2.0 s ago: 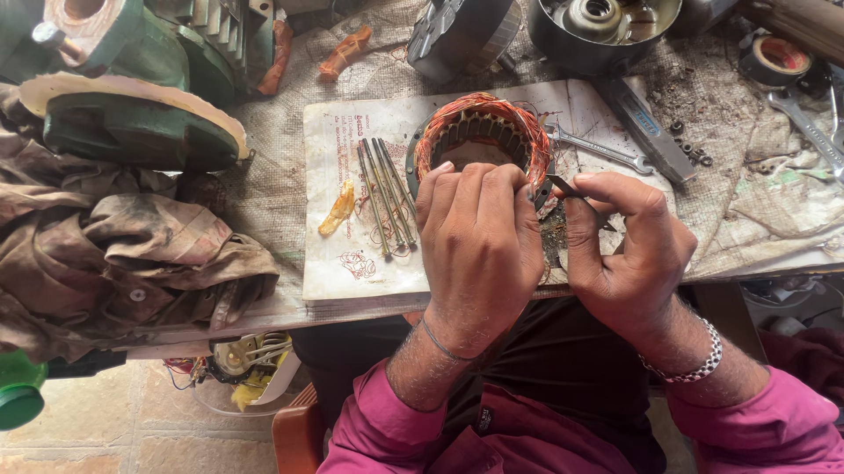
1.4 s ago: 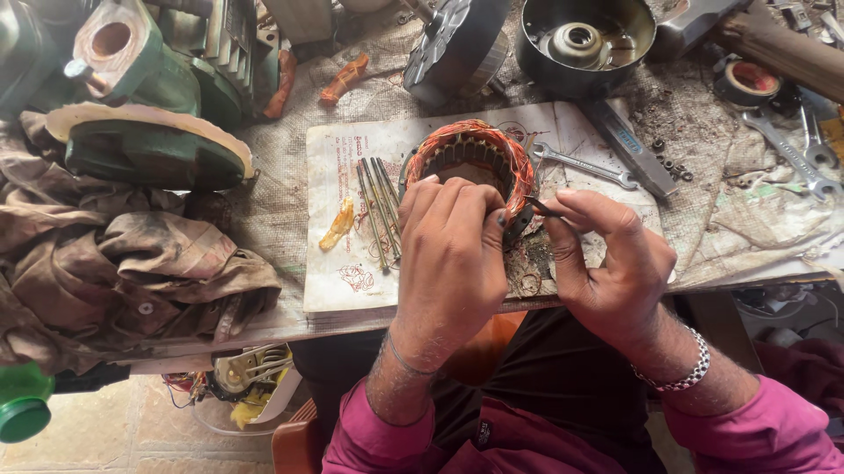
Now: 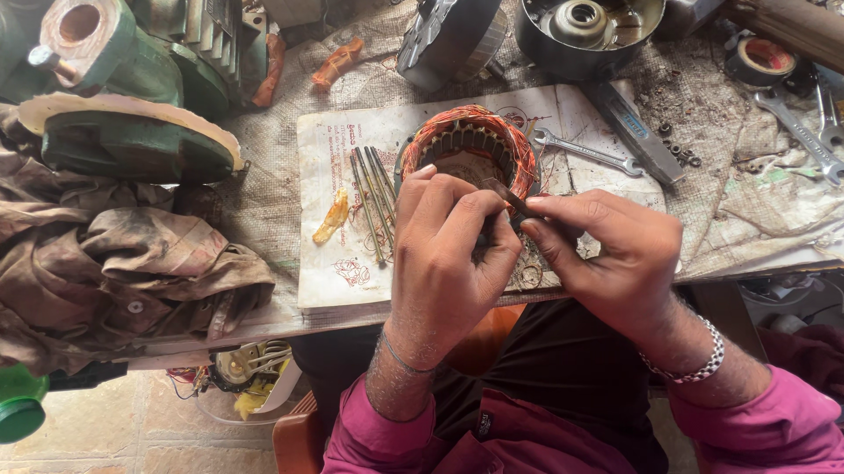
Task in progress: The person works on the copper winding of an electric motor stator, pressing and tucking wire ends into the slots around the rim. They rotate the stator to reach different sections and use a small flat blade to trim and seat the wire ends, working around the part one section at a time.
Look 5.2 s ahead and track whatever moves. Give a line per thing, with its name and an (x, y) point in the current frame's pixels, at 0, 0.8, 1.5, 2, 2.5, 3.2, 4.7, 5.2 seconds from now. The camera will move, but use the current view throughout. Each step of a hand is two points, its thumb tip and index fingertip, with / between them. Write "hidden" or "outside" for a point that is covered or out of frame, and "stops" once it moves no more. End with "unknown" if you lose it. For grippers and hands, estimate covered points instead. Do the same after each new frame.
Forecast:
copper-wound motor stator: (467, 167) (473, 169) (481, 169) (496, 178) (496, 178) (486, 174) stops
small flat dark blade: (512, 199) (516, 202) (536, 215) (569, 175) (569, 187) (555, 193) (576, 179) (573, 181)
left hand: (503, 216)/(499, 202) (515, 217)/(508, 202) (521, 219)/(520, 203) (415, 212)/(404, 219) (418, 197)/(390, 185) (507, 235)/(489, 192) (480, 243)/(476, 194) (495, 239)/(499, 220)
right hand: (529, 226)/(537, 198) (545, 226)/(538, 211) (560, 227)/(550, 216) (595, 201)/(590, 186) (563, 224)/(543, 204) (552, 234)/(528, 207) (556, 228)/(572, 193) (555, 229)/(569, 196)

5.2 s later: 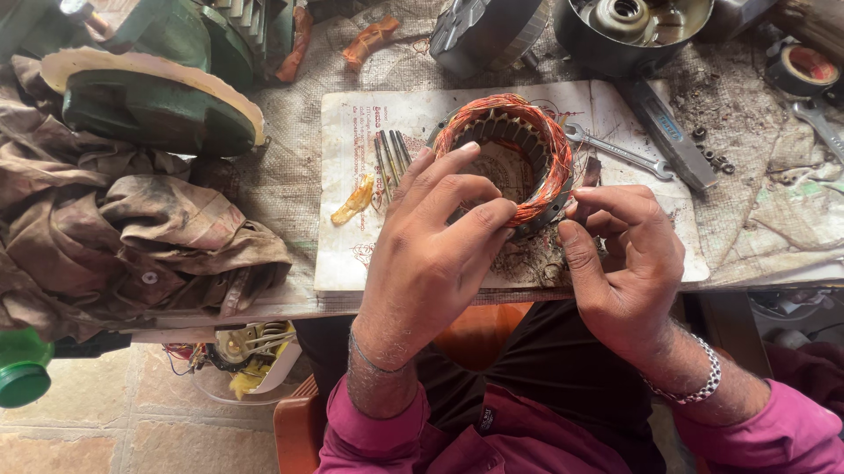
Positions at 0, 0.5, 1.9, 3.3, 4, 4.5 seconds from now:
small flat dark blade: (589, 176) (585, 192) (597, 195) (611, 252) (620, 216) (642, 206)
left hand: (505, 229)/(511, 209) (505, 231)/(512, 211) (546, 216)/(536, 194) (547, 215)/(544, 190) (563, 214)/(561, 168) (536, 200)/(535, 183)
right hand: (565, 225)/(584, 191) (560, 235)/(623, 190) (604, 214)/(594, 202) (625, 260)/(614, 242) (625, 226)/(616, 223) (638, 208)/(641, 209)

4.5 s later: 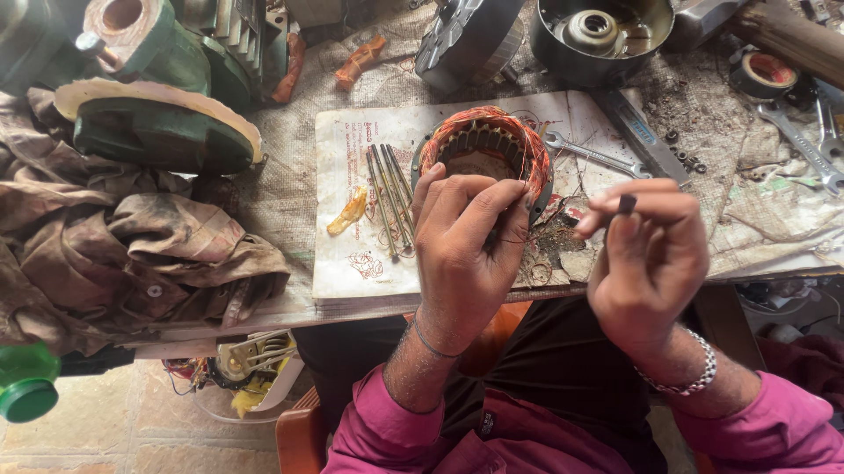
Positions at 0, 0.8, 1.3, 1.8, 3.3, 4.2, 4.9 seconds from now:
small flat dark blade: (625, 205) (563, 117) (576, 155) (588, 190) (568, 160) (524, 184) (521, 195)
left hand: (524, 204)/(521, 188) (522, 209)/(519, 189) (520, 210)/(517, 192) (521, 211)/(516, 193) (500, 212)/(492, 198) (497, 228)/(493, 217) (497, 229)/(493, 214)
right hand: (621, 207)/(625, 209) (578, 178)/(554, 148) (588, 215)/(600, 198) (554, 209)/(572, 194) (571, 205)/(570, 147) (538, 225)/(536, 179) (533, 219)/(531, 179)

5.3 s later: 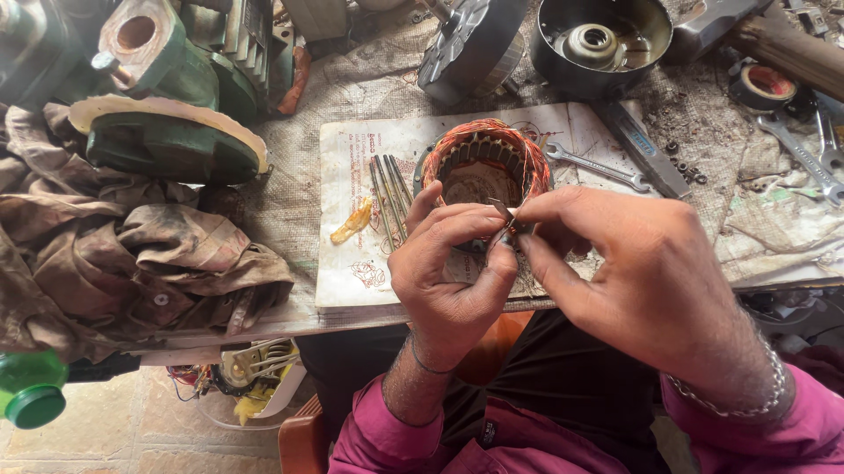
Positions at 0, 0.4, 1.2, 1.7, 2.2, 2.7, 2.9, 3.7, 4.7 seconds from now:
small flat dark blade: (508, 216) (522, 216) (517, 217) (521, 215) (524, 220) (513, 222) (518, 219) (510, 220) (526, 219)
right hand: (530, 240)/(527, 209) (531, 232)/(513, 173) (526, 239)/(509, 182) (532, 238)/(509, 181) (531, 239)/(507, 185) (530, 245)/(507, 189) (527, 243)/(507, 187) (530, 242)/(510, 189) (532, 229)/(515, 174)

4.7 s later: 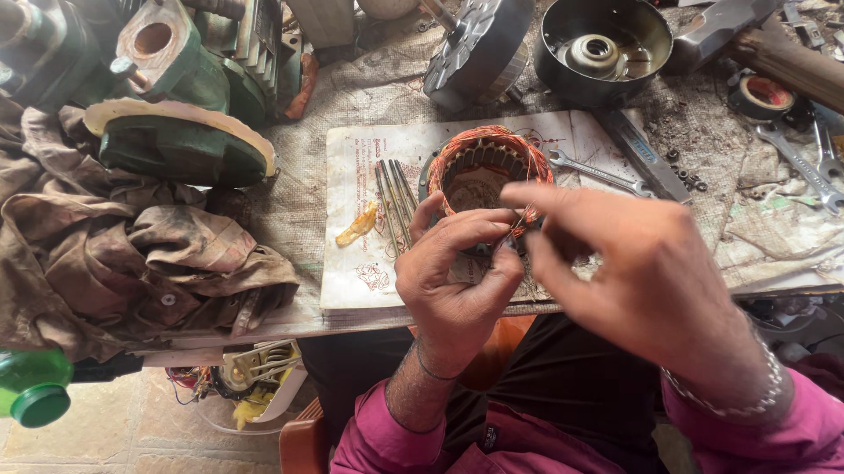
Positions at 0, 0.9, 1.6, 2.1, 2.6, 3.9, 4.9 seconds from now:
copper-wound motor stator: (489, 186) (489, 186) (489, 186) (489, 190) (489, 190) (526, 213) (543, 184)
small flat dark blade: (531, 224) (555, 165) (671, 111) hidden hidden hidden hidden
left hand: (506, 248)/(500, 232) (465, 259)/(452, 238) (431, 222)/(421, 187) (516, 269)/(503, 219) (519, 268)/(502, 220) (507, 291)/(480, 231) (490, 238)/(437, 188)
right hand: (537, 234)/(520, 180) (555, 221)/(535, 187) (621, 159)/(632, 138) (632, 179)/(637, 169) (531, 226)/(557, 164) (594, 243)/(597, 129) (594, 154)/(588, 122)

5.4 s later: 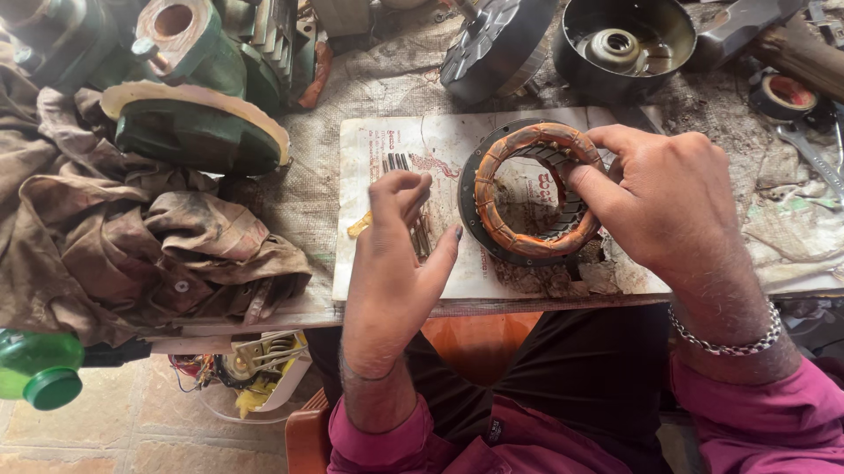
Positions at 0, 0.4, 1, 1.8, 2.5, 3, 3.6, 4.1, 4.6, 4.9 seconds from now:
copper-wound motor stator: (533, 191) (527, 193) (517, 180) (519, 179) (516, 179) (517, 179) (516, 180) (519, 178) (515, 186) (504, 191)
small flat dark blade: hidden hidden hidden hidden hidden (609, 149) (627, 144) hidden hidden hidden
bunch of long metal bolts: (406, 191) (391, 179) (393, 200) stops
left hand: (457, 230)/(417, 179) (411, 232)/(411, 183) (511, 259)/(513, 179) (503, 242)/(494, 193) (504, 243)/(453, 153) (517, 242)/(440, 137) (489, 239)/(430, 144) (546, 241)/(452, 135) (530, 255)/(431, 151) (494, 244)/(428, 145)
right hand: (576, 167)/(579, 139) (562, 167)/(570, 142) (663, 131)/(644, 118) (656, 196)/(665, 161) (689, 173)/(682, 135) (627, 194)/(598, 171) (630, 168)/(624, 131) (617, 172)/(583, 111) (598, 161)/(584, 107) (586, 160)/(568, 125)

